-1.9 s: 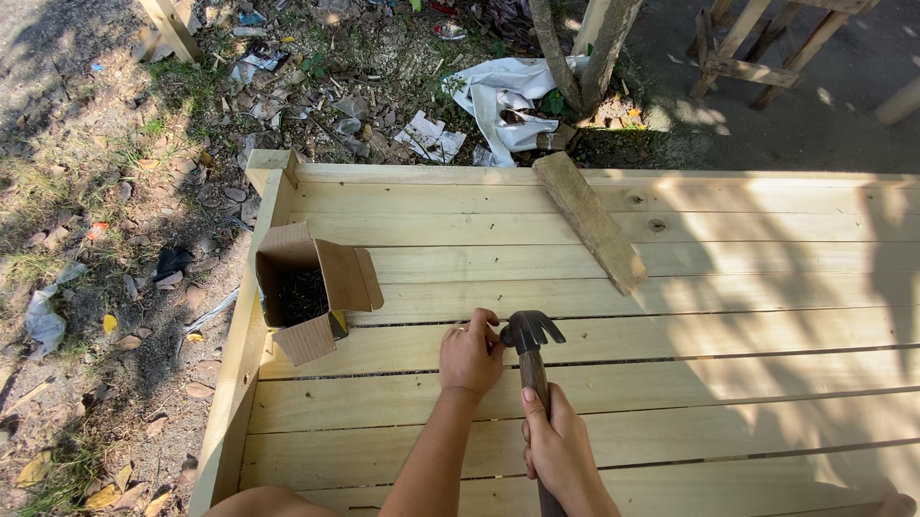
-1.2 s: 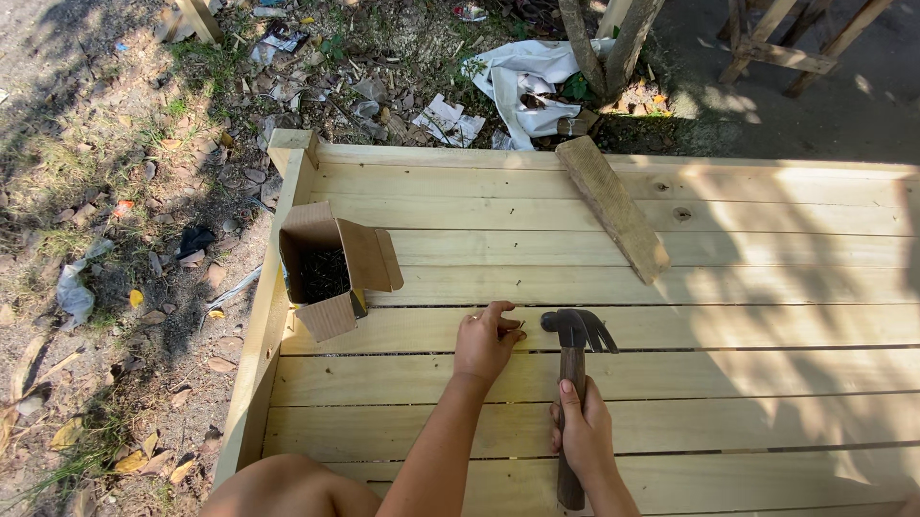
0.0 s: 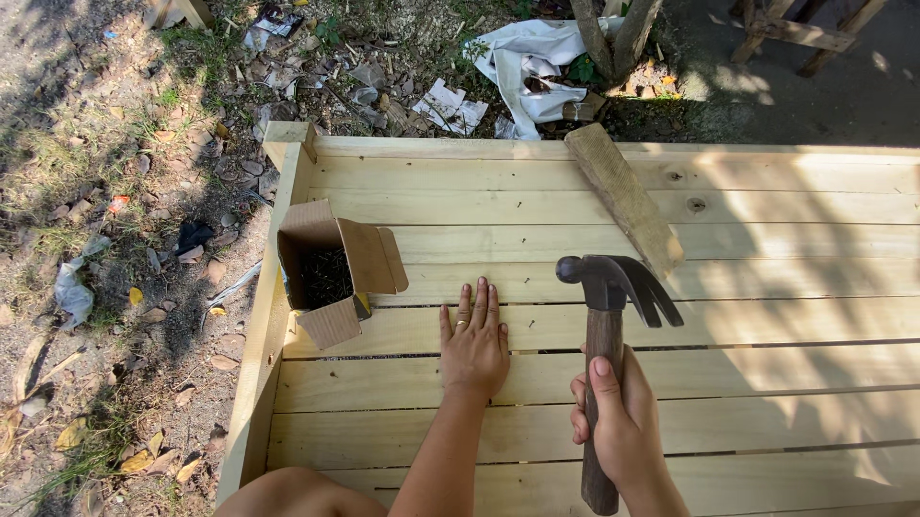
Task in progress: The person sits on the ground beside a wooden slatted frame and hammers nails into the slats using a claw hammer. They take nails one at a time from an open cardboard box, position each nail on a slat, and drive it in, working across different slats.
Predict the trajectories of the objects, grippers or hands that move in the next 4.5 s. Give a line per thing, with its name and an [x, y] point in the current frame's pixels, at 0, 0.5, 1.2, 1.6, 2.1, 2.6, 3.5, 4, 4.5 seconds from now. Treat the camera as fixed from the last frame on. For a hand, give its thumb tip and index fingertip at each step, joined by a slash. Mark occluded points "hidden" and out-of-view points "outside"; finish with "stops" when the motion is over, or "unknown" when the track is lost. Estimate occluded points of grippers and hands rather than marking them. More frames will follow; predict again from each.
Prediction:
claw hammer with wooden handle: [604, 352] [587, 361] [459, 337] [473, 328] [505, 335] [629, 368] [582, 351] [575, 351] [587, 349]
small metal nail: hidden hidden hidden hidden hidden [570, 362] [504, 347] hidden hidden
left hand: [500, 324]/[490, 285] [503, 321]/[493, 283] [351, 247]/[361, 237] [348, 248]/[356, 249] [366, 199]/[364, 193] [571, 364]/[576, 362] [502, 346]/[499, 346] [495, 347]/[493, 348] [509, 360]/[509, 358]
right hand: [603, 360]/[581, 359] [578, 364]/[573, 380] [453, 332]/[436, 342] [465, 330]/[450, 340] [475, 355]/[481, 345] [587, 369]/[606, 354] [553, 382]/[593, 354] [552, 380]/[592, 350] [570, 367]/[600, 353]

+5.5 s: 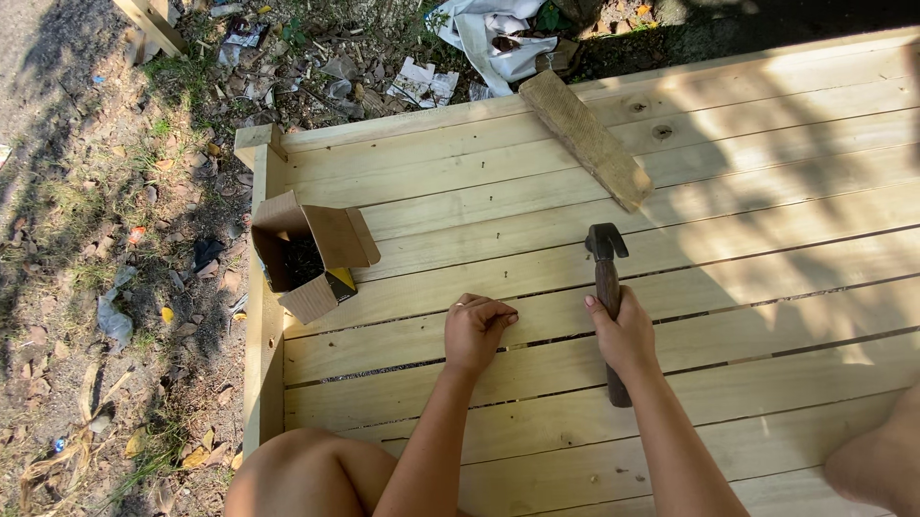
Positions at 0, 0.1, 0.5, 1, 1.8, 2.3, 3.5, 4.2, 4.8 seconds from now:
claw hammer with wooden handle: [609, 299] [611, 297] [611, 297] [603, 337] [583, 371] [567, 364] [432, 297] [508, 284] [587, 308]
left hand: [515, 315]/[511, 313] [515, 315]/[512, 313] [515, 317]/[512, 316] [519, 321]/[515, 319] [504, 319]/[503, 302] [494, 333]/[490, 307] [343, 236]/[349, 237] [466, 290]/[450, 253] [548, 304]/[542, 298]
right hand: [589, 296]/[604, 303] [591, 296]/[604, 306] [592, 294]/[606, 302] [583, 329]/[592, 340] [564, 368]/[568, 382] [547, 357]/[558, 374] [409, 291]/[422, 312] [473, 284]/[490, 290] [552, 304]/[565, 301]

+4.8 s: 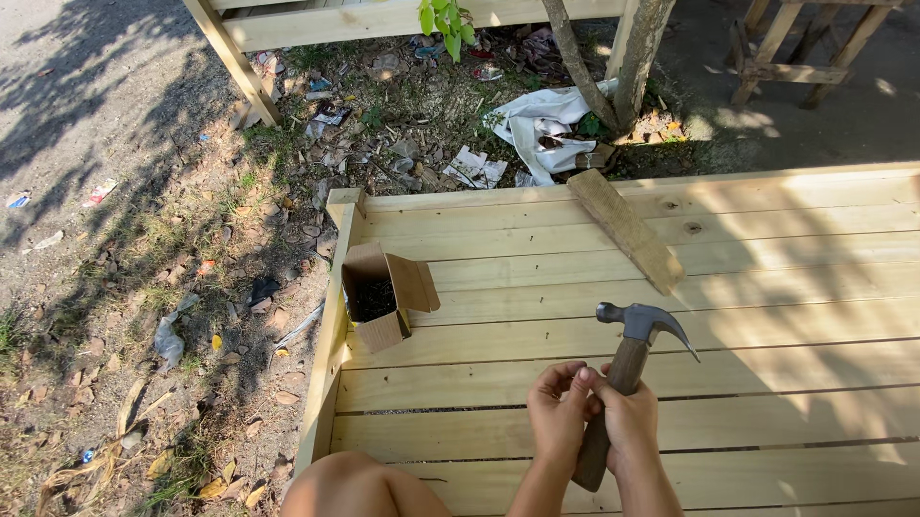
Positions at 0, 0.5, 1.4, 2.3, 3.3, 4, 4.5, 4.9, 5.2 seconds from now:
claw hammer with wooden handle: [622, 376] [656, 375] [653, 365] [651, 368] [636, 445] [628, 473] [615, 485] [617, 457] [567, 386]
small metal nail: [582, 376] hidden hidden [554, 413] [558, 422] stops
pale wooden slat: [668, 422] [668, 422] [632, 420] [635, 420] [664, 435] stops
left hand: [586, 368]/[579, 362] [494, 353]/[492, 361] [520, 368]/[515, 372] [550, 418]/[551, 412] [554, 425]/[539, 394] [554, 423]/[540, 400] [524, 424]/[523, 407] [525, 421]/[526, 407] [476, 344]/[471, 333]
right hand: [590, 368]/[601, 368] [636, 369]/[646, 376] [642, 384]/[669, 370] [637, 385]/[666, 372] [616, 445]/[630, 456] [606, 459]/[621, 475] [596, 478]/[609, 487] [597, 448]/[603, 467] [552, 373]/[554, 398]

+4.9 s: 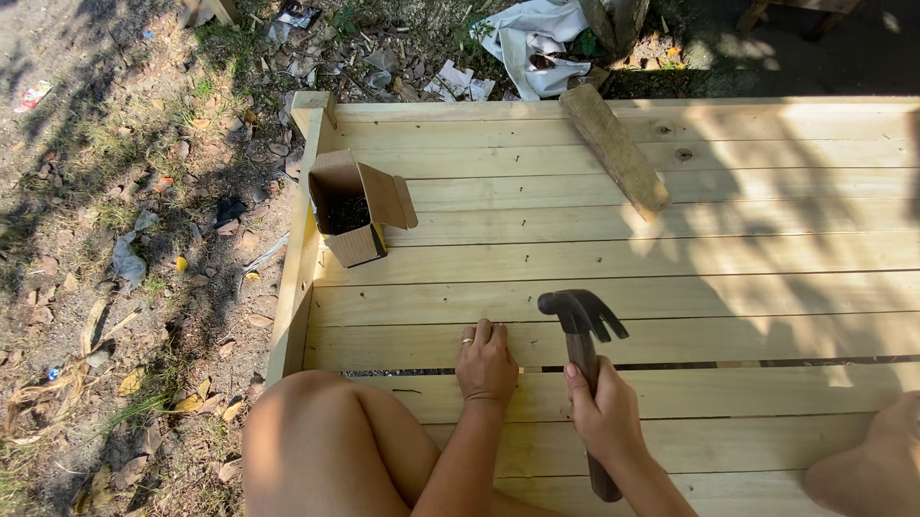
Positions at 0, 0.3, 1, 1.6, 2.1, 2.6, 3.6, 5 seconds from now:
claw hammer with wooden handle: [586, 373] [545, 304] [505, 303] [612, 384] [599, 403] [581, 398] [594, 398] [602, 390]
left hand: [500, 342]/[501, 330] [454, 264]/[450, 253] [364, 201]/[363, 202] [507, 305]/[504, 306] [500, 317]/[501, 321] [502, 318]/[501, 320] [511, 316]/[508, 318] [499, 334]/[494, 326]
right hand: [568, 365]/[573, 382] [531, 291]/[530, 316] [492, 292]/[494, 319] [611, 360]/[592, 370] [599, 376]/[578, 389] [563, 379]/[565, 399] [580, 377]/[581, 404] [595, 369]/[586, 384]

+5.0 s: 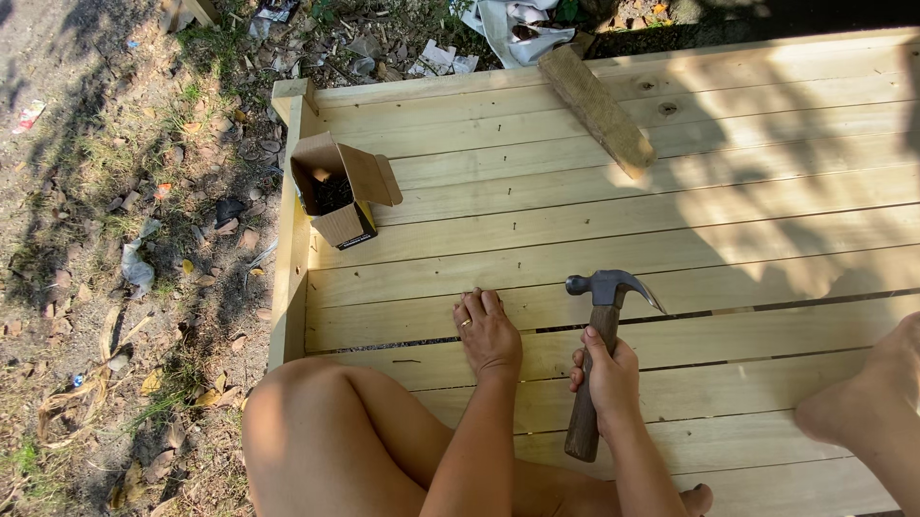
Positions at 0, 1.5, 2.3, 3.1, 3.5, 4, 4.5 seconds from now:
claw hammer with wooden handle: [598, 348] [599, 347] [600, 347] [579, 396] [580, 390] [576, 390] [593, 386]
left hand: [496, 305]/[491, 297] [526, 344]/[525, 344] [531, 351]/[526, 338] [531, 354]/[513, 328] [532, 353]/[512, 329] [495, 325]/[470, 295] unknown
right hand: [589, 327]/[582, 343] [579, 342]/[582, 345] [580, 341]/[582, 344] [563, 391]/[585, 411] [564, 386]/[580, 401] [561, 389]/[575, 403] [576, 388]/[589, 399]

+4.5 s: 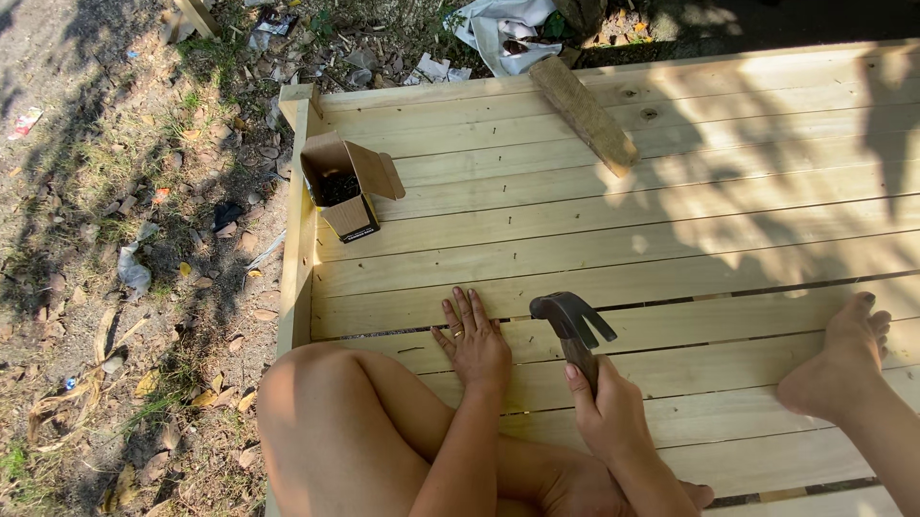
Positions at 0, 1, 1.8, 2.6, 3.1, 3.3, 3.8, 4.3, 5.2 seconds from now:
claw hammer with wooden handle: [585, 368] [603, 351] [560, 296] [433, 204] [471, 193] [487, 133] [608, 105] [765, 54] [578, 92]
small metal nail: hidden hidden hidden hidden hidden [418, 109] [494, 64] [583, 28] hidden
right hand: [570, 370]/[582, 381] [596, 325]/[587, 352] [537, 295]/[540, 297] [410, 207]/[419, 208] [445, 192]/[453, 193] [455, 126]/[462, 138] [579, 75]/[578, 86] [702, 32]/[706, 55] [554, 109]/[566, 99]

